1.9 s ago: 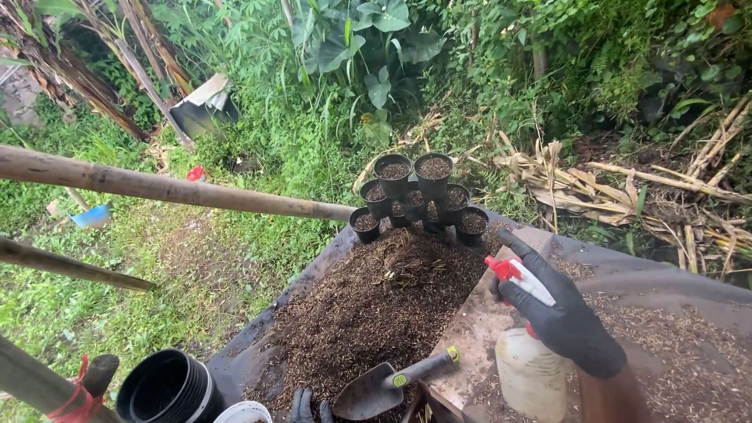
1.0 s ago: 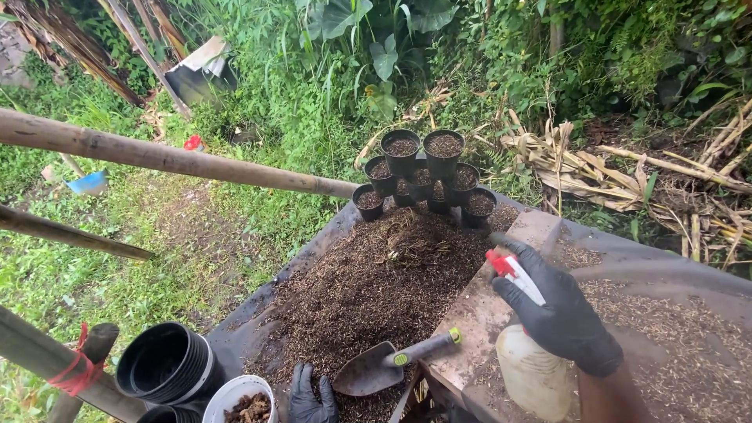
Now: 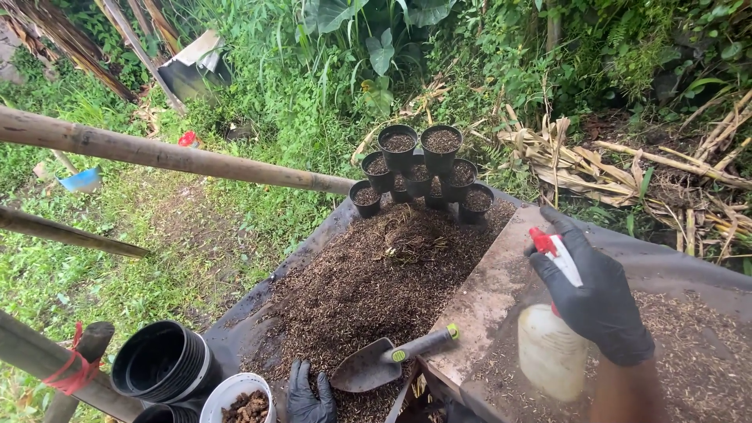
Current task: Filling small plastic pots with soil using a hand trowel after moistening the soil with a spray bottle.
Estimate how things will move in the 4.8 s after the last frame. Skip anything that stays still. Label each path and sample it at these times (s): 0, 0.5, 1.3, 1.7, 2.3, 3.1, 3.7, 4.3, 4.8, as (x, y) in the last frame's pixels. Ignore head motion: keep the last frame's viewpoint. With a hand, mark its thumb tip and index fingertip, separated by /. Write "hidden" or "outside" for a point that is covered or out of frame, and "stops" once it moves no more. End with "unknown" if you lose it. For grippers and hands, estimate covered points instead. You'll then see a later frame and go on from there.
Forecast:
white spray bottle with red trigger: (552, 325) (545, 321) (542, 331) (540, 340) (539, 328) (557, 321) (583, 328) (576, 323) (560, 314)
right hand: (536, 256)/(545, 209) (546, 254)/(549, 211) (531, 263)/(527, 216) (521, 269)/(510, 235) (541, 251)/(536, 212) (572, 245)/(567, 207) (583, 245)/(586, 209) (592, 241)/(595, 209) (573, 244)/(570, 207)

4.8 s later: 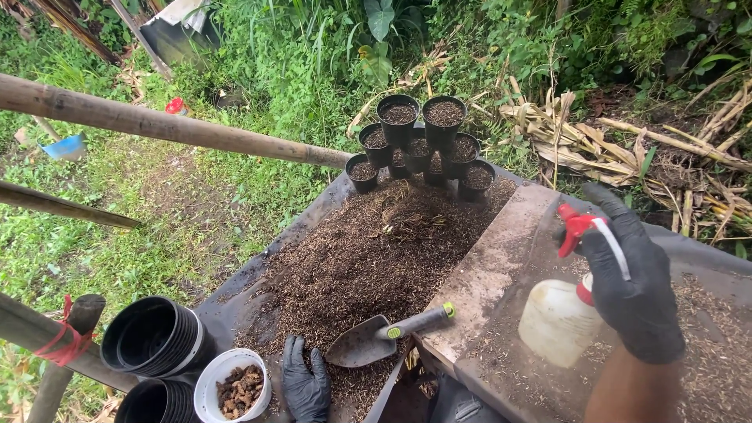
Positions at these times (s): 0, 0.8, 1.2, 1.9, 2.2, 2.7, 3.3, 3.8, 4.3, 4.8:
white spray bottle with red trigger: (569, 300) (527, 321) (520, 323) (539, 335) (500, 353) (454, 382) (459, 377) (510, 354) (439, 407) (450, 393)
left hand: (314, 353)/(299, 337) (315, 353)/(301, 337) (317, 351)/(300, 335) (317, 265)/(310, 252) (310, 267)/(307, 252) (282, 288)/(284, 266) (260, 294)/(272, 272) (261, 304)/(272, 279) (274, 316)/(276, 292) (283, 323)/(284, 304)
right hand: (588, 228)/(586, 188) (521, 255)/(502, 216) (504, 251)/(492, 213) (528, 263)/(519, 230) (485, 282)/(471, 250) (421, 320)/(406, 289) (432, 309)/(431, 273) (500, 287)/(502, 260) (395, 351)/(388, 319) (439, 330)/(441, 294)

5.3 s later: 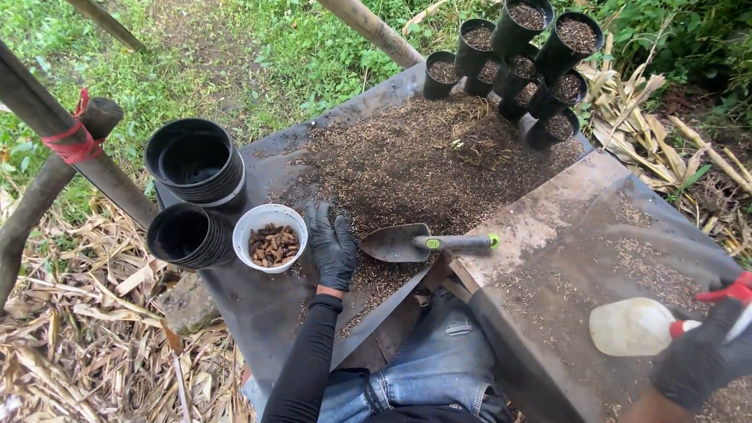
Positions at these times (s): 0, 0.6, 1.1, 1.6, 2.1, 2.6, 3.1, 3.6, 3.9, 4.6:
white spray bottle with red trigger: (650, 327) (675, 332) (667, 339) (641, 335) stops
metal hand trowel with grey and green handle: (425, 243) (425, 243) (425, 243) (425, 243) (424, 243) (402, 237) (410, 211) (390, 215) (433, 198) (426, 204)
left hand: (340, 220)/(325, 202) (340, 218)/(325, 201) (341, 219)/(326, 203) (341, 220)/(328, 203) (337, 222)/(325, 205) (325, 226)/(317, 204) stops
right hand: (738, 293)/(723, 283) outside/(749, 299) outside/(749, 321) unknown

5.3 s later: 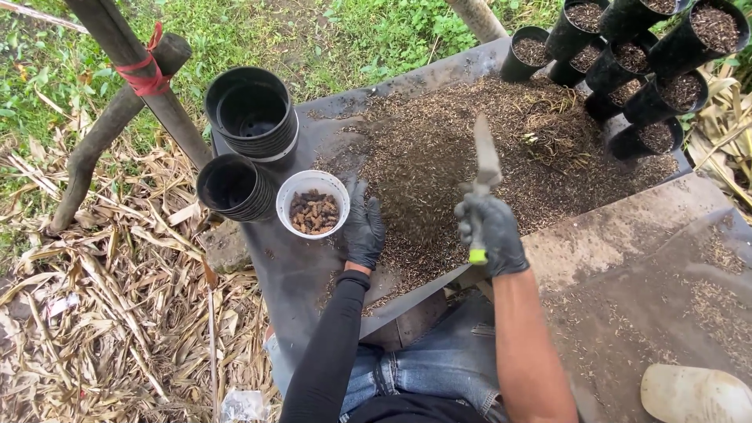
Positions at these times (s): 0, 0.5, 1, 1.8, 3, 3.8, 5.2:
metal hand trowel with grey and green handle: (485, 180) (496, 109) (464, 158) (477, 184) (530, 179) (502, 214) (482, 208)
right hand: (469, 192)/(460, 191) (484, 143)/(501, 134) (472, 182)/(477, 164) (475, 212)/(489, 196) (506, 202)/(515, 193) (480, 232)/(485, 219) (449, 226)/(458, 216)

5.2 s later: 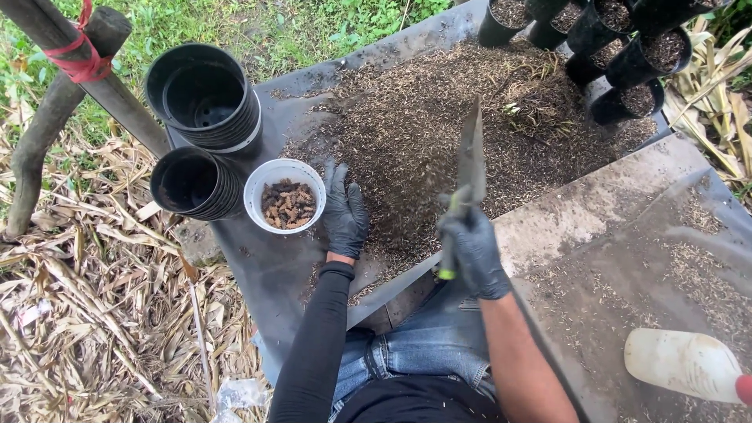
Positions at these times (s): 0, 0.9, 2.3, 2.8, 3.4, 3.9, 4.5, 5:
metal hand trowel with grey and green handle: (466, 189) (441, 275) (515, 164) (514, 164) (510, 163) (511, 163) (510, 164) (523, 163)
left hand: (352, 186)/(344, 164) (345, 188)/(341, 165) (402, 155)/(372, 139) (464, 167)/(447, 130) (407, 149)/(418, 143) (409, 142)/(399, 112) (472, 149)/(459, 108) (491, 153)/(472, 116)
right hand: (433, 211)/(441, 199) (459, 281)/(466, 267) (496, 180)/(486, 188) (494, 181)/(486, 188) (491, 183)/(485, 188) (488, 183)/(482, 187) (487, 184)/(483, 190) (499, 180)/(491, 186)

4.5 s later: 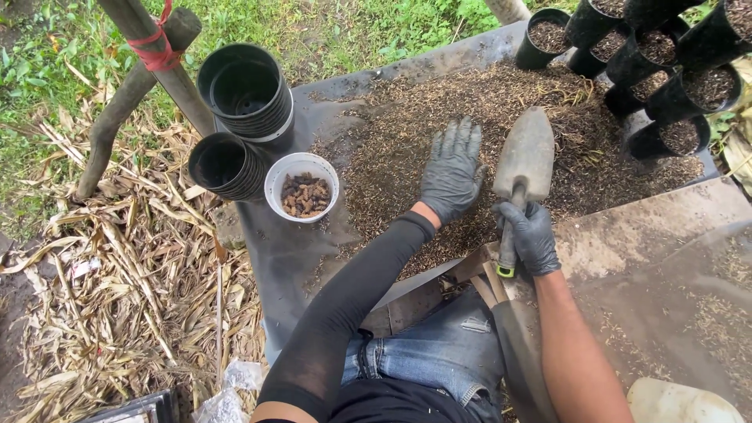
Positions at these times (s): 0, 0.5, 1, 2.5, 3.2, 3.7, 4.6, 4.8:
metal hand trowel with grey and green handle: (521, 187) (535, 188) (533, 187) (536, 183) (534, 183) (535, 185) (524, 182) (516, 184)
left hand: (486, 168)/(478, 127) (508, 175)/(493, 137) (470, 148)/(443, 119) (499, 174)/(486, 133) (439, 172)/(411, 135) (474, 137)/(449, 102) (428, 189)/(397, 150) (404, 209)/(358, 182)
right hand: (495, 204)/(492, 210) (508, 202)/(501, 207) (503, 200)/(496, 204) (512, 194)/(501, 202) (512, 198)/(506, 198) (513, 201)/(503, 206) (497, 197)/(489, 204) (491, 203)/(488, 210)

